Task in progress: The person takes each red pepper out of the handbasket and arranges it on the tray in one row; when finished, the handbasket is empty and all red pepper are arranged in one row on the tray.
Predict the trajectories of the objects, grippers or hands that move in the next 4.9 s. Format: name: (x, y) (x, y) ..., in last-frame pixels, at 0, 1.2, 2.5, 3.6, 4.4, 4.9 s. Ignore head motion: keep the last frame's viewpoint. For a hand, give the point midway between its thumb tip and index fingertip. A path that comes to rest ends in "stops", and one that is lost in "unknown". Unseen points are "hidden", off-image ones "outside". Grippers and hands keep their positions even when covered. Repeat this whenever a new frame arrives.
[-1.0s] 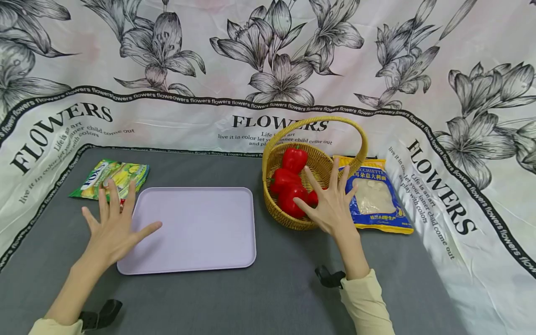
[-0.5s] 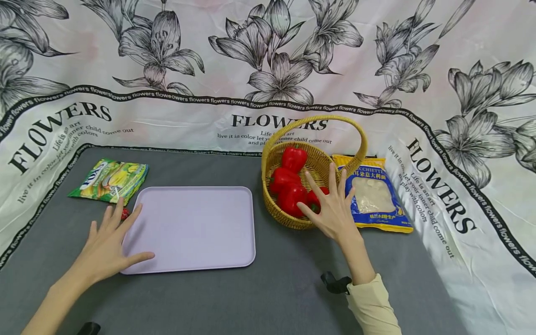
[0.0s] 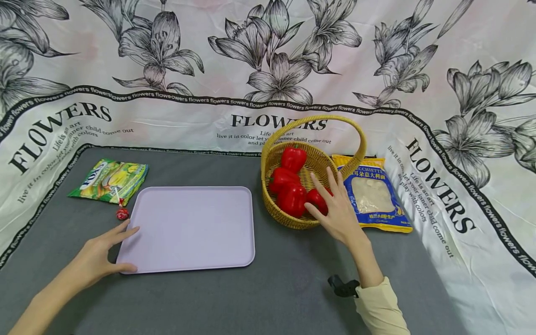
left hand: (146, 249) (137, 258) (130, 266) (131, 265) (133, 260) (132, 259)
right hand: (311, 189) (328, 196) (321, 198) (316, 202) (320, 197) (322, 193)

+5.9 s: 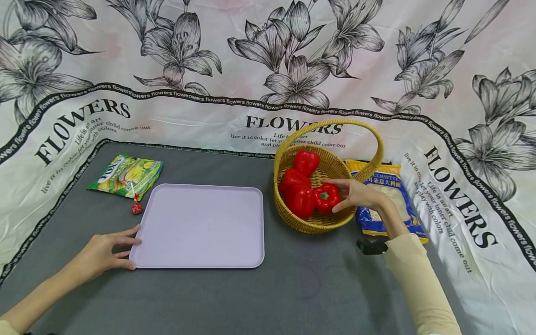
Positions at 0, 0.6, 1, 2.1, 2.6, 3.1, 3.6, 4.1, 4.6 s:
red bell pepper: (327, 198) (331, 194) (335, 192) (331, 193) (315, 195) (294, 197) (271, 196) (252, 198) (238, 196)
right hand: (329, 195) (337, 189) (342, 188) (338, 189) (321, 190) (301, 191) (278, 190) (260, 191) (244, 189)

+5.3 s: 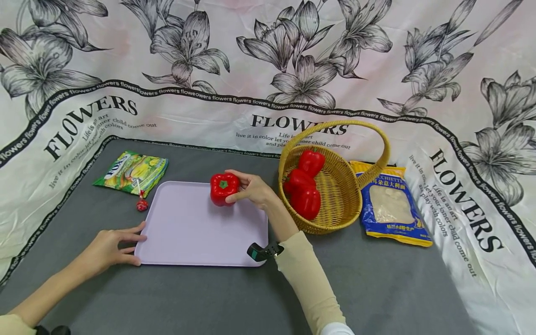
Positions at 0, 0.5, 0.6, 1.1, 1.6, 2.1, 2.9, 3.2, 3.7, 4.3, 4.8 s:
red bell pepper: (224, 189) (218, 189) (217, 188) (204, 186) (197, 186) (192, 184) (177, 181) (175, 181) (170, 182) stops
right hand: (231, 184) (225, 185) (223, 184) (210, 181) (205, 183) (199, 180) (184, 175) (182, 176) (178, 176) stops

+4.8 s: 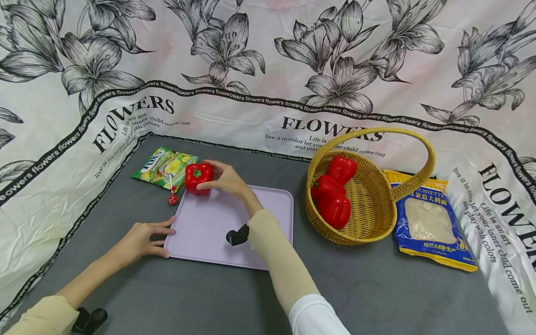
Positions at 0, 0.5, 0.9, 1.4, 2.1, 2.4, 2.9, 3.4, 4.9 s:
right hand: (206, 173) (216, 173) (223, 177) (234, 183) (253, 192) (266, 197) (291, 197) (324, 200) (340, 212)

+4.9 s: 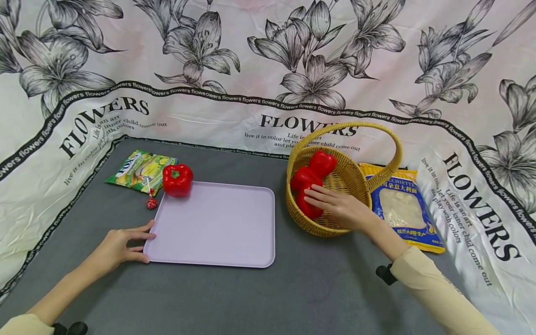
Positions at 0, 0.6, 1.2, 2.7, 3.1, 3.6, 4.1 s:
red bell pepper: (311, 203) (310, 202) (315, 203) (320, 197) (326, 194) (324, 191) (309, 190)
right hand: (319, 205) (313, 203) (322, 205) (325, 194) (332, 190) (329, 186) (315, 185)

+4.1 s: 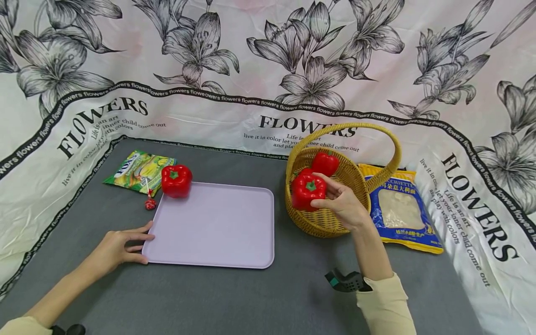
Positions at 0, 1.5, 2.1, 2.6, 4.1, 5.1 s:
red bell pepper: (308, 191) (249, 187) (239, 184) (233, 182) (209, 181) (205, 180)
right hand: (314, 186) (255, 183) (245, 179) (238, 177) (214, 177) (211, 176)

